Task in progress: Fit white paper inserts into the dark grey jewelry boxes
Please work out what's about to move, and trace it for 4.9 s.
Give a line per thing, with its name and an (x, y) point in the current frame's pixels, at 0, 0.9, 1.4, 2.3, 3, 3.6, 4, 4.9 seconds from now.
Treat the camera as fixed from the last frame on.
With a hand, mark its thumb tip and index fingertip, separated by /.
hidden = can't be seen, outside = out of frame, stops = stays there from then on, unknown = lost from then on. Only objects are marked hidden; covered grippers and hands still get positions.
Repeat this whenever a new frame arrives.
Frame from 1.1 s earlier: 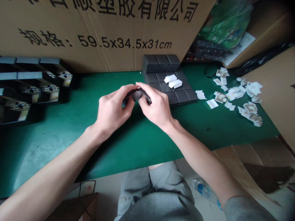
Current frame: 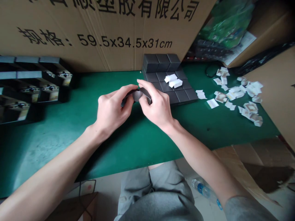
dark grey hinged jewelry box: (137, 96) (137, 96) (136, 96) (137, 94) (138, 93) (137, 94) (137, 90) (123, 80)
white ring cushion insert: (174, 81) (174, 81) (174, 81) (174, 81) (174, 81) (174, 81) (174, 81) (156, 83)
left hand: (129, 95)/(136, 89) (129, 94)/(136, 90) (129, 94)/(137, 90) (129, 98)/(138, 86) (131, 99)/(138, 85) (129, 97)/(134, 85) (129, 88)/(133, 81) (114, 81)/(116, 78)
right hand: (145, 95)/(136, 82) (145, 95)/(135, 82) (144, 95)/(135, 77) (145, 95)/(136, 72) (148, 95)/(133, 76) (147, 94)/(137, 78) (145, 86)/(142, 68) (155, 87)/(154, 74)

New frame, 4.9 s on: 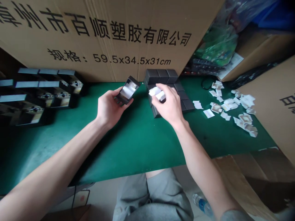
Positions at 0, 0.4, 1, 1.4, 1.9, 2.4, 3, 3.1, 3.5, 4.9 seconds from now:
dark grey hinged jewelry box: (128, 91) (133, 89) (136, 90) (133, 90) (132, 89) (136, 92) (135, 92) (136, 92) stops
white ring cushion insert: (157, 94) (142, 102) (142, 101) (135, 98) stops
left hand: (120, 92)/(123, 89) (128, 92)/(129, 90) (134, 100)/(133, 90) (131, 97)/(130, 88) (129, 94)/(131, 87) (131, 97)/(133, 87) (130, 99)/(132, 86) (132, 99)/(133, 87) (134, 98)/(135, 90) (132, 101)/(135, 95)
right hand: (156, 98)/(155, 87) (140, 107)/(138, 99) (140, 102)/(137, 99) (138, 103)/(133, 96) (137, 106)/(133, 100) (137, 106)/(136, 101) (134, 107)/(134, 101) (134, 105)/(134, 100) (139, 104)/(136, 97) (139, 104)/(133, 100)

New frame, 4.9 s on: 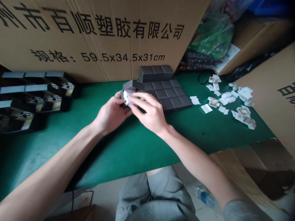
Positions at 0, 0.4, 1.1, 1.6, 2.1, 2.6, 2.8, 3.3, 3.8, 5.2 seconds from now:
dark grey hinged jewelry box: (131, 91) (131, 92) (131, 89) (130, 90) (127, 90) (126, 89) (126, 89) (128, 90) stops
left hand: (126, 101)/(128, 94) (126, 103)/(128, 96) (128, 95)/(133, 94) (125, 93)/(133, 95) (127, 91)/(126, 91) (123, 90)/(126, 93) (124, 90)/(126, 92) (126, 89)/(129, 94) (124, 90)/(133, 94) (135, 108)/(127, 93)
right hand: (133, 103)/(126, 100) (135, 104)/(127, 100) (136, 103)/(126, 98) (135, 104)/(130, 103) (133, 100)/(133, 97) (133, 102)/(134, 97) (131, 102)/(133, 96) (135, 103)/(131, 101) (134, 105)/(130, 101) (139, 105)/(130, 101)

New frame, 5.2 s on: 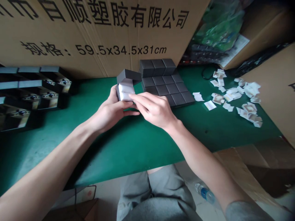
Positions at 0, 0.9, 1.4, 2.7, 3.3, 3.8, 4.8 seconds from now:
dark grey hinged jewelry box: (127, 86) (129, 89) (127, 91) (130, 92) (132, 84) (132, 86) (131, 90)
white ring cushion insert: (126, 93) (128, 93) (130, 98) (132, 99) (134, 90) (134, 91) (133, 98)
left hand: (134, 105)/(126, 89) (132, 97)/(131, 90) (135, 99)/(137, 95) (130, 91)/(136, 95) (133, 96)/(131, 86) (135, 99)/(132, 87) (133, 95)/(133, 90)
right hand: (139, 101)/(129, 98) (135, 103)/(131, 103) (135, 90)/(137, 88) (135, 92)/(136, 88) (134, 94)/(135, 87) (134, 95)/(133, 87) (136, 92)/(134, 92)

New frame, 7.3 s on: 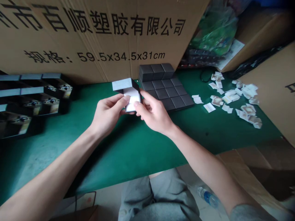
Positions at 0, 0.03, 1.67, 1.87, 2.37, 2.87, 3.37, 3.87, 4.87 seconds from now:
dark grey hinged jewelry box: (129, 95) (129, 95) (120, 92) (119, 90) (116, 87) (114, 86) (113, 88) (114, 88) (124, 96)
white ring cushion insert: (132, 103) (132, 103) (119, 97) (119, 95) (116, 92) (113, 92) (113, 94) (114, 93) (123, 99)
flat white lid insert: hidden hidden hidden hidden hidden hidden (218, 85) (205, 67) (135, 86)
left hand: (130, 97)/(131, 103) (130, 97)/(131, 104) (120, 94)/(120, 93) (119, 92)/(121, 90) (120, 92)/(118, 88) (117, 90)/(118, 87) (111, 90)/(118, 90) (117, 90)/(119, 87) (130, 108)/(125, 89)
right hand: (132, 104)/(131, 91) (132, 103)/(131, 92) (165, 147)/(178, 162) (186, 124)/(194, 139) (230, 109)/(233, 102) (232, 91)/(230, 87) (214, 85)/(218, 80) (208, 69)/(209, 62) (134, 89)/(139, 86)

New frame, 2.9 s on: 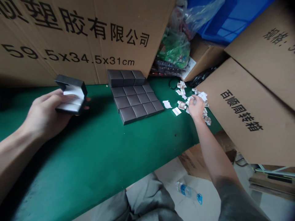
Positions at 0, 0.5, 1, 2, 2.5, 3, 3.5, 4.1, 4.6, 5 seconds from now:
dark grey hinged jewelry box: (71, 95) (72, 97) (73, 96) (87, 106) (86, 105) (87, 106) (90, 108) (90, 108) (91, 111) (94, 115)
white ring cushion insert: (71, 102) (72, 103) (72, 103) (86, 109) (85, 108) (85, 109) (88, 114) (88, 114) (89, 116) (91, 120)
flat white lid insert: hidden (182, 93) (170, 80) (98, 96) (99, 92) (98, 97) (86, 107) (87, 106) (92, 105) hidden
left hand: (76, 100)/(78, 96) (70, 99)/(80, 98) (77, 99)/(80, 96) (95, 120)/(89, 98) (92, 117)/(89, 99) (92, 115)/(89, 101) (96, 119)/(92, 101) (96, 121)/(92, 102) (97, 125)/(95, 101) (96, 129)/(100, 108)
right hand: (192, 99)/(190, 96) (180, 94)/(182, 89) (172, 81)/(173, 75) (97, 100)/(105, 96) (98, 98)/(101, 97) (99, 100)/(103, 93) (97, 107)/(92, 109) (96, 109)/(91, 111) (98, 106)/(96, 104) (94, 106)/(94, 104)

